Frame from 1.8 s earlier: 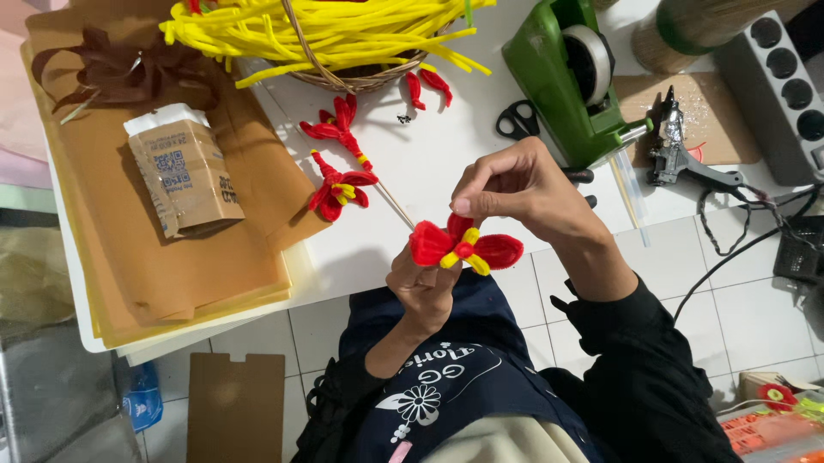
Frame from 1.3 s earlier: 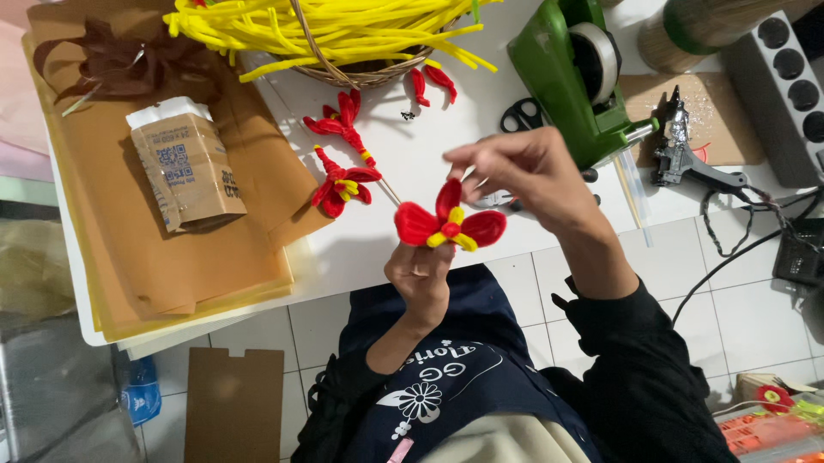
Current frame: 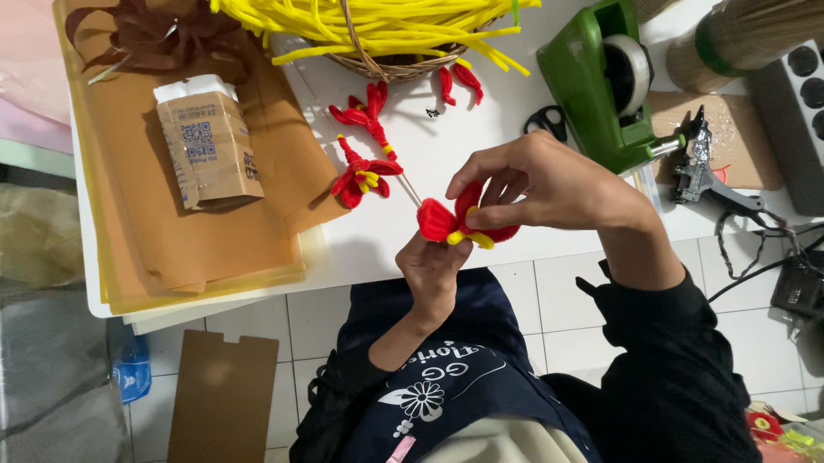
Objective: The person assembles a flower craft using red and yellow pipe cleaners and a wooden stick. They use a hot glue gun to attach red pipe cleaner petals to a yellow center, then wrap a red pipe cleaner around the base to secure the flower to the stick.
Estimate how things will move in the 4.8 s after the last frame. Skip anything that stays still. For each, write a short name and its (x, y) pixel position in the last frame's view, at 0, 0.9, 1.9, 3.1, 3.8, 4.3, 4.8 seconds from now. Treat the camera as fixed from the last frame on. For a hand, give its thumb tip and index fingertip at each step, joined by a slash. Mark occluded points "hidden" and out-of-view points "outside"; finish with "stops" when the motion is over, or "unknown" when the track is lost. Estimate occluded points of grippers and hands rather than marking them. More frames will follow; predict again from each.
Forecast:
red and yellow pipe cleaner flower on a wooden stick: (466, 228) (430, 167) (440, 137) stops
red pipe cleaner petal: (469, 80) (469, 80) (524, 226) (566, 232) (579, 220) stops
black hot glue gun: (698, 167) (698, 167) (698, 167) (698, 167) (753, 204) (678, 275) (662, 271)
left hand: (467, 242)/(459, 225) (429, 206)/(422, 180) (504, 214)/(495, 171) (547, 233)/(559, 234) (553, 226)/(555, 218) (553, 223)/(555, 219) (561, 224)/(558, 221)
right hand: (470, 229)/(450, 205) (499, 121)/(481, 115) (542, 228)/(543, 230) (746, 225)/(754, 165) (732, 239)/(729, 237) (676, 305)/(669, 301) (660, 304)/(657, 299)

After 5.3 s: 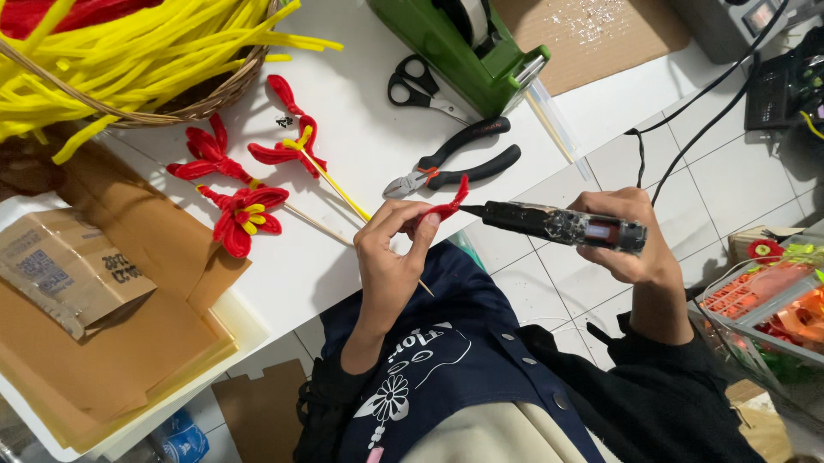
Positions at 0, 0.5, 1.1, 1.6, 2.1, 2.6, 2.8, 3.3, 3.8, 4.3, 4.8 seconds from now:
red and yellow pipe cleaner flower on a wooden stick: (299, 148) (299, 148) (299, 148) (299, 148) (299, 148) (310, 146) (314, 166) (326, 219) (335, 236) (334, 237) (341, 242)
red pipe cleaner petal: (448, 207) (430, 208) (379, 218) (351, 221) (365, 159) (376, 158) (377, 179) (358, 245) (361, 251) (361, 256) (370, 268)
black hot glue gun: (560, 224) (647, 96) (580, 72) stops
left hand: (438, 213)/(435, 208) (417, 219)/(417, 213) (379, 230)/(379, 229) (350, 231)/(345, 233) (296, 198)/(296, 189) (312, 165)/(318, 162) (319, 197)/(325, 180) (328, 246)/(319, 223) (331, 269)/(327, 263) (347, 269)/(320, 256) (339, 263)/(329, 259)
right hand: (575, 247)/(575, 240) (652, 145)/(664, 104) (615, 101)/(629, 57) (360, 237)/(355, 244) (374, 161)/(376, 164) (378, 151)/(378, 151) (378, 169)/(381, 169) (362, 235)/(359, 233) (360, 244)/(366, 243) (358, 252)/(364, 248) (364, 274)/(375, 260)

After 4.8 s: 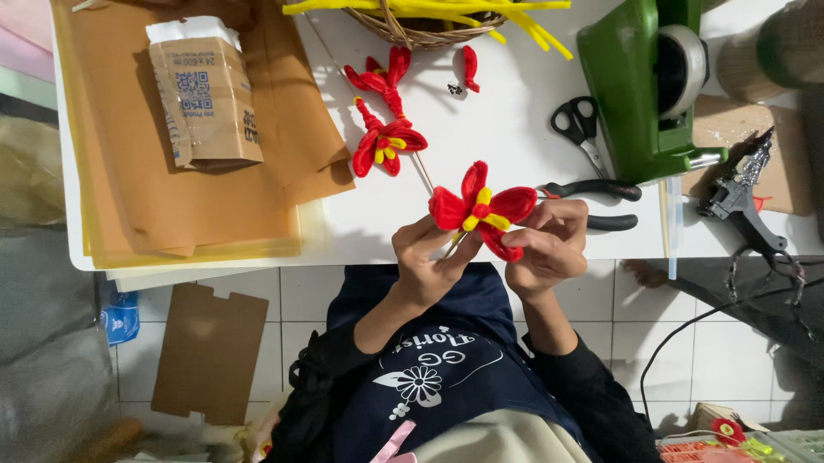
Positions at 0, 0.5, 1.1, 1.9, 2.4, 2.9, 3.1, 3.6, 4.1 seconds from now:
red and yellow pipe cleaner flower on a wooden stick: (480, 211) (476, 218) (474, 221) (478, 225) (480, 223) (464, 215) (472, 224) (447, 175) (472, 180)
red pipe cleaner petal: (501, 244) (493, 251) (488, 254) (494, 256) (494, 252) (479, 244) (485, 254) (465, 194) (496, 195)
left hand: (480, 226)/(476, 217) (472, 230)/(472, 228) (471, 233)/(468, 233) (472, 230)/(470, 237) (473, 232)/(470, 225) (458, 231)/(461, 219) (463, 235)/(466, 222) (450, 202)/(444, 177) (468, 197)/(465, 173)
right hand: (496, 246)/(505, 241) (493, 258)/(497, 248) (492, 240)/(487, 247) (576, 228)/(565, 202) (503, 199)/(504, 211) (519, 199)/(520, 150) (498, 199)/(487, 197) (505, 204)/(507, 197) (475, 199)/(481, 190)

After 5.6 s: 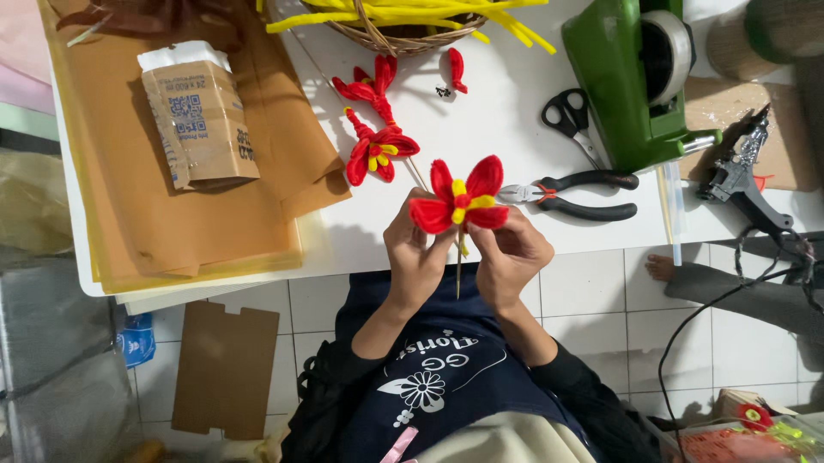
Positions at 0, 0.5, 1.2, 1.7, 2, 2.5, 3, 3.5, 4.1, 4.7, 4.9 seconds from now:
red and yellow pipe cleaner flower on a wooden stick: (461, 201) (460, 201) (484, 225) (489, 212) (488, 214) (460, 180) (446, 152) (452, 141) (496, 130) stops
red pipe cleaner petal: (488, 216) (489, 214) (519, 215) (520, 221) (520, 228) (485, 184) hidden hidden hidden hidden hidden
red pipe cleaner petal: (456, 68) (456, 68) (456, 68) (456, 68) (456, 68) (456, 68) (455, 68) (453, 67) (586, 188) (591, 270) (581, 258)
left hand: (463, 219)/(453, 200) (459, 218)/(449, 199) (475, 234)/(470, 220) (481, 228)/(477, 209) (480, 226)/(481, 211) (458, 198)/(458, 184) (444, 174)/(445, 166) (451, 170)/(448, 149) (494, 195)/(481, 152) (577, 267)/(578, 271) (561, 254)/(560, 258)
right hand: (464, 219)/(478, 215) (460, 220)/(467, 217) (509, 249)/(497, 235) (523, 225)/(526, 210) (519, 231)/(526, 223) (584, 122)/(566, 103) (474, 96)/(462, 77) (471, 88)/(469, 85) (609, 200)/(600, 187) (649, 253)/(649, 223) (773, 241)/(803, 180)

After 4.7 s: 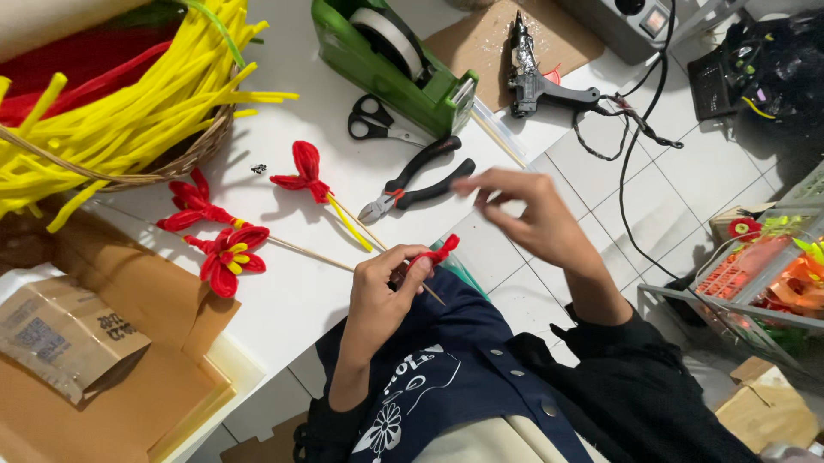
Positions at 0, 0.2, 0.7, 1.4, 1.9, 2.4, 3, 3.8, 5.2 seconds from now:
red pipe cleaner petal: (433, 256) (420, 251) (395, 226) (397, 223) (396, 227) (399, 226) (401, 229) (355, 243) (381, 202)
black hot glue gun: (524, 73) (524, 73) (556, 74) (515, 221) (503, 222) (507, 220) (505, 216) (532, 65) (516, 78)
left hand: (428, 257)/(435, 257) (408, 254)/(415, 256) (387, 236)/(386, 230) (384, 228)/(384, 226) (387, 232)/(385, 229) (389, 231)/(387, 227) (392, 232)/(390, 229) (360, 251)/(359, 250) (311, 185)/(316, 188)
right hand: (474, 209)/(455, 186) (583, 124)/(564, 67) (570, 109)/(568, 73) (545, 246)/(520, 230) (528, 243)/(529, 238) (530, 241)/(532, 237) (531, 229)/(528, 223) (562, 108)/(567, 95) (397, 203)/(401, 202)

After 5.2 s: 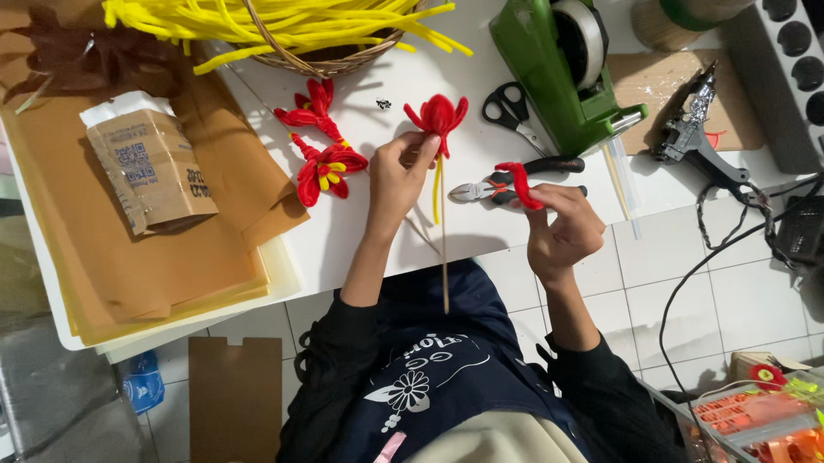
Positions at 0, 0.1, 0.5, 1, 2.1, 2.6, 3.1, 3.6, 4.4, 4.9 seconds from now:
red and yellow pipe cleaner flower on a wooden stick: (439, 123) (437, 129) (453, 180) (461, 188) (459, 240) (466, 300) (448, 284) (430, 271) (446, 239) (455, 255)
red pipe cleaner petal: (521, 184) (528, 188) (488, 215) (480, 216) (494, 256) (502, 325) (487, 306) (460, 304) (466, 273) (479, 287)
left hand: (437, 138)/(436, 143) (437, 148)/(440, 148) (454, 208)/(455, 188) (455, 212)/(461, 206) (458, 256)/(456, 251) (466, 317)/(462, 300) (449, 299)/(438, 285) (433, 286)/(425, 271) (436, 258)/(437, 252) (450, 268)/(438, 263)
right hand: (521, 192)/(526, 193) (537, 197)/(537, 192) (506, 207)/(501, 208) (486, 202)/(484, 211) (488, 312)/(518, 302) (517, 355)/(518, 346) (497, 337)/(496, 302) (454, 330)/(461, 309) (566, 237)/(554, 166) (477, 203)/(499, 204)

